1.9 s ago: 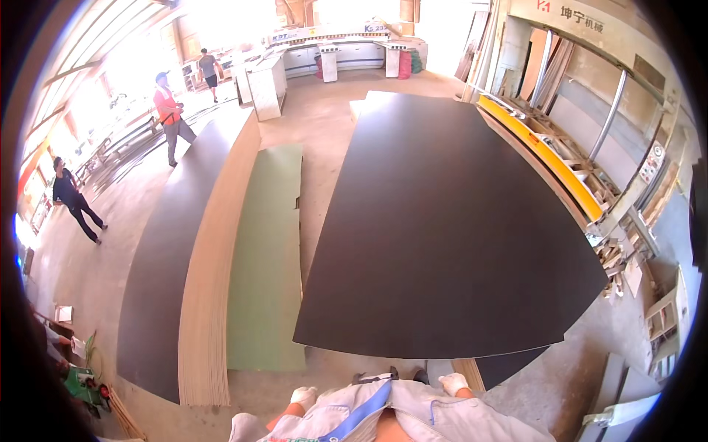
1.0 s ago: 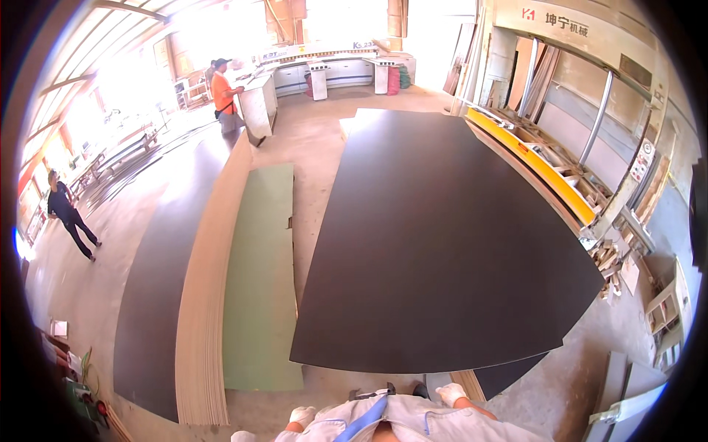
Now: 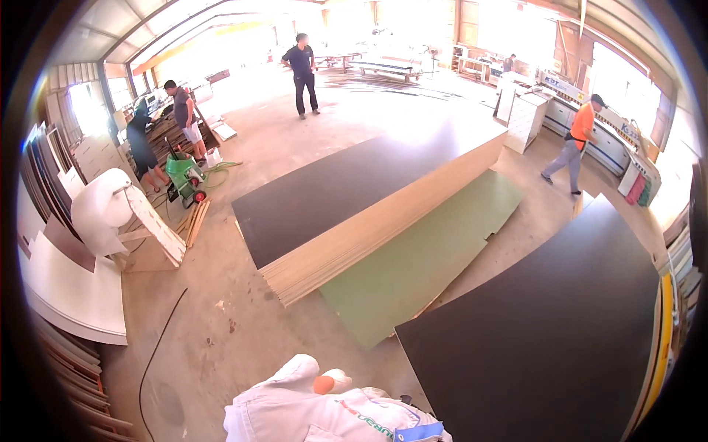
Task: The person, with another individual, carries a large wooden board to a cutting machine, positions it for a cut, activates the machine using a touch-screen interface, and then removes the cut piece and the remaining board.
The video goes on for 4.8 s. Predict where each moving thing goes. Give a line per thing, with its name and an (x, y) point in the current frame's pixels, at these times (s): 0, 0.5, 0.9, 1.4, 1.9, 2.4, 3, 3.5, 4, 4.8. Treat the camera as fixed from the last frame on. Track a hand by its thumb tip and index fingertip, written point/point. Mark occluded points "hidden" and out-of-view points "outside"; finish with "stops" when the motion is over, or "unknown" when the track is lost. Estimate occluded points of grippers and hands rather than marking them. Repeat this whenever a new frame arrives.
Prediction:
large dark laminated wooden board: (553, 320) (553, 320) (553, 320) (553, 320) (592, 347) (612, 354) (629, 342) (618, 258) (617, 204) (599, 158)
left hand: (352, 381)/(344, 382) (358, 372)/(351, 373) (384, 370)/(379, 373) (447, 402)/(430, 404) (447, 401)/(445, 408) (456, 401)/(457, 408) (486, 367)/(482, 379) (514, 281)/(511, 289) (537, 213)/(537, 219) (554, 158)/(553, 162)
right hand: outside outside outside outside outside outside outside (561, 416)/(559, 406) (599, 310)/(595, 304) (595, 222)/(587, 222)

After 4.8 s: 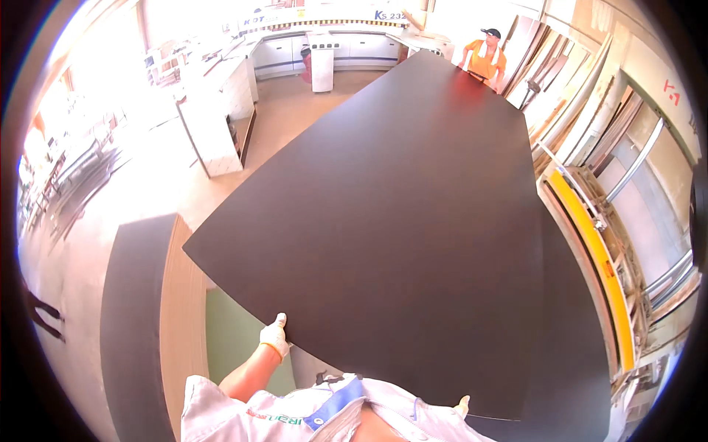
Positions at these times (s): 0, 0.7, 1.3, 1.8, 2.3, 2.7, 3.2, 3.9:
large dark laminated wooden board: (409, 215) (369, 102) (347, 72) (320, 49) (312, 40) (302, 39) (282, 37) (283, 36)
left hand: (275, 317)/(278, 320) (287, 137)/(287, 143) (284, 95)/(284, 99) (275, 64)/(278, 67) (279, 69)/(279, 76) (272, 58)/(273, 62) (256, 61)/(258, 63) (259, 60)/(254, 58)
right hand: (461, 393)/(442, 391) (397, 195)/(388, 200) (345, 125)/(342, 130) (306, 90)/(303, 94) (301, 57)/(308, 58) (297, 53)/(298, 57) (271, 59)/(269, 62) (269, 54)/(269, 57)

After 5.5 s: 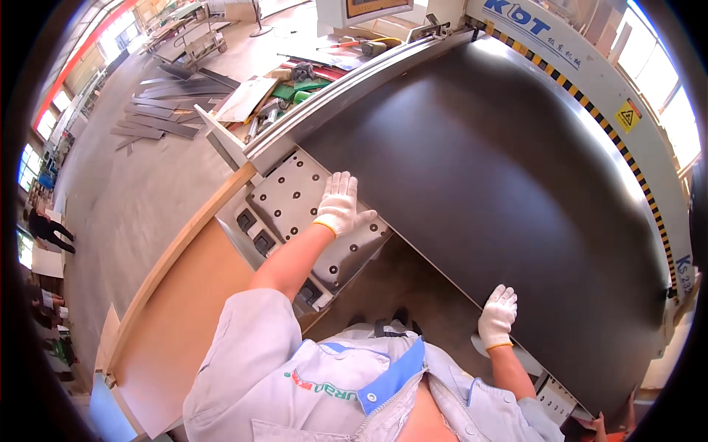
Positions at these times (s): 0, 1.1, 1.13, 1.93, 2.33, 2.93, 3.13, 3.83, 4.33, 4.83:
large dark laminated wooden board: (503, 193) (507, 177) (508, 176) (516, 174) (512, 179) (503, 169) (498, 167) (519, 173) (510, 176) (508, 182)
left hand: (373, 213)/(350, 176) (389, 124)/(379, 100) (398, 105)/(387, 81) (411, 0)/outside (419, 11)/outside (398, 11)/outside (407, 26)/(397, 16) (391, 173)/(379, 149) (399, 190)/(381, 165) (405, 191)/(387, 162)
right hand: (493, 304)/(504, 286) (491, 303)/(496, 291) (491, 304)/(496, 292) (466, 327)/(488, 308) (462, 330)/(487, 310) (465, 327)/(488, 308) (467, 323)/(488, 306) (481, 306)/(491, 290) (482, 303)/(494, 281) (482, 300)/(502, 278)

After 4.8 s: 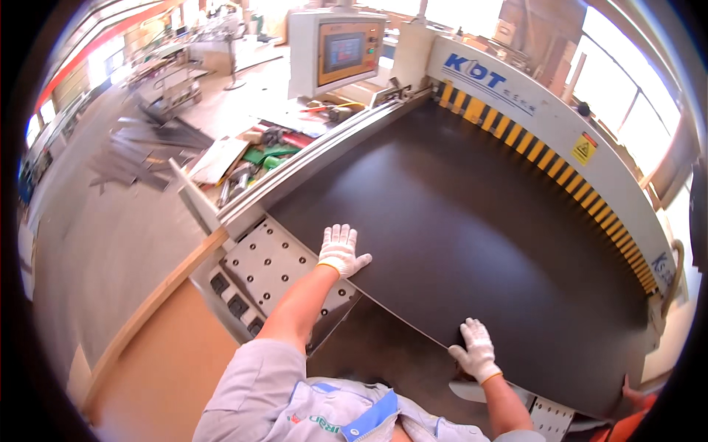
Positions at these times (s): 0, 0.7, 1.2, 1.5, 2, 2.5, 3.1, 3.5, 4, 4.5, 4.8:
large dark laminated wooden board: (465, 238) (500, 239) (507, 247) (507, 246) (510, 251) (514, 254) (491, 242) (489, 239) (498, 245) (513, 260) (512, 261)
left hand: (368, 256)/(350, 229) (362, 246)/(348, 220) (360, 244)/(347, 220) (361, 244)/(348, 219) (360, 243)/(347, 219) (360, 243)/(347, 219) (367, 246)/(353, 221) (364, 244)/(349, 220) (381, 256)/(365, 232) (415, 288)/(401, 261) (411, 287)/(395, 262)
right hand: (452, 347)/(468, 324) (479, 329)/(500, 323) (479, 329)/(500, 323) (480, 329)/(500, 323) (479, 328)/(499, 323) (480, 329)/(499, 323) (483, 333)/(502, 327) (481, 330)/(500, 323) (478, 331)/(498, 322) (477, 361)/(492, 335) (538, 360)/(554, 352)

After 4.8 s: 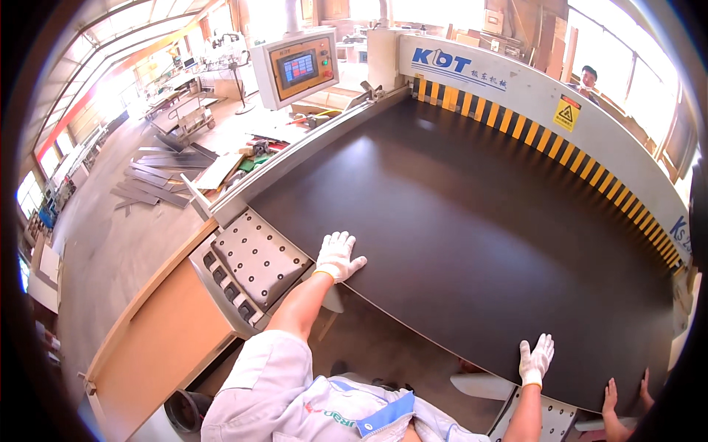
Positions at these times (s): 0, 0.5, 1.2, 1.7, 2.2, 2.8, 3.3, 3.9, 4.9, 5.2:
large dark laminated wooden board: (470, 229) (475, 229) (474, 229) (481, 228) (490, 230) (495, 224) (500, 196) (493, 168) (498, 152) (497, 150)
left hand: (363, 259)/(351, 237) (363, 258)/(350, 236) (363, 292)/(359, 251) (354, 294)/(362, 255) (349, 295)/(360, 256) (358, 286)/(367, 247) (394, 245)/(400, 210) (423, 212)/(425, 183) (442, 181)/(444, 158) (442, 180)/(444, 157)

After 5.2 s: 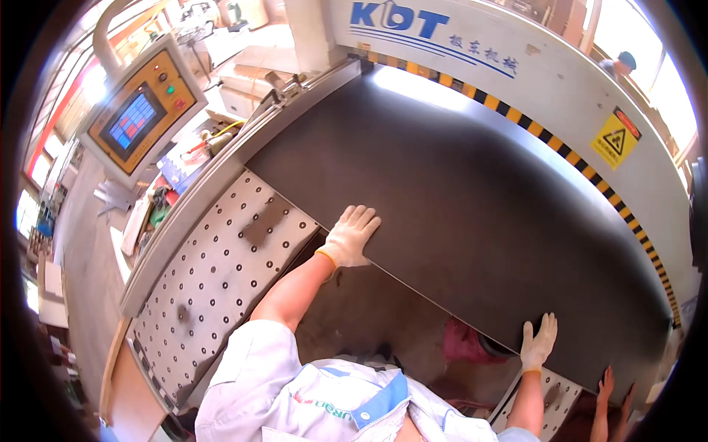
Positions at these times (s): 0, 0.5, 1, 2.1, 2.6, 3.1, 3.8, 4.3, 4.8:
large dark laminated wooden board: (481, 204) (471, 197) (428, 184) (498, 236) (466, 220) (440, 193) (401, 181) (395, 177) (395, 177)
left hand: (369, 261)/(379, 218) (370, 258)/(378, 217) (219, 133)/(205, 116) (220, 116)/(216, 97) (205, 265)/(195, 249) (183, 269)/(173, 263) (173, 261)/(171, 265) stops
right hand: (530, 327)/(548, 317) (431, 301)/(454, 273) (423, 292)/(445, 262) (414, 291)/(436, 260) (425, 293)/(444, 265) (440, 289)/(456, 261) (451, 287)/(464, 260) stops

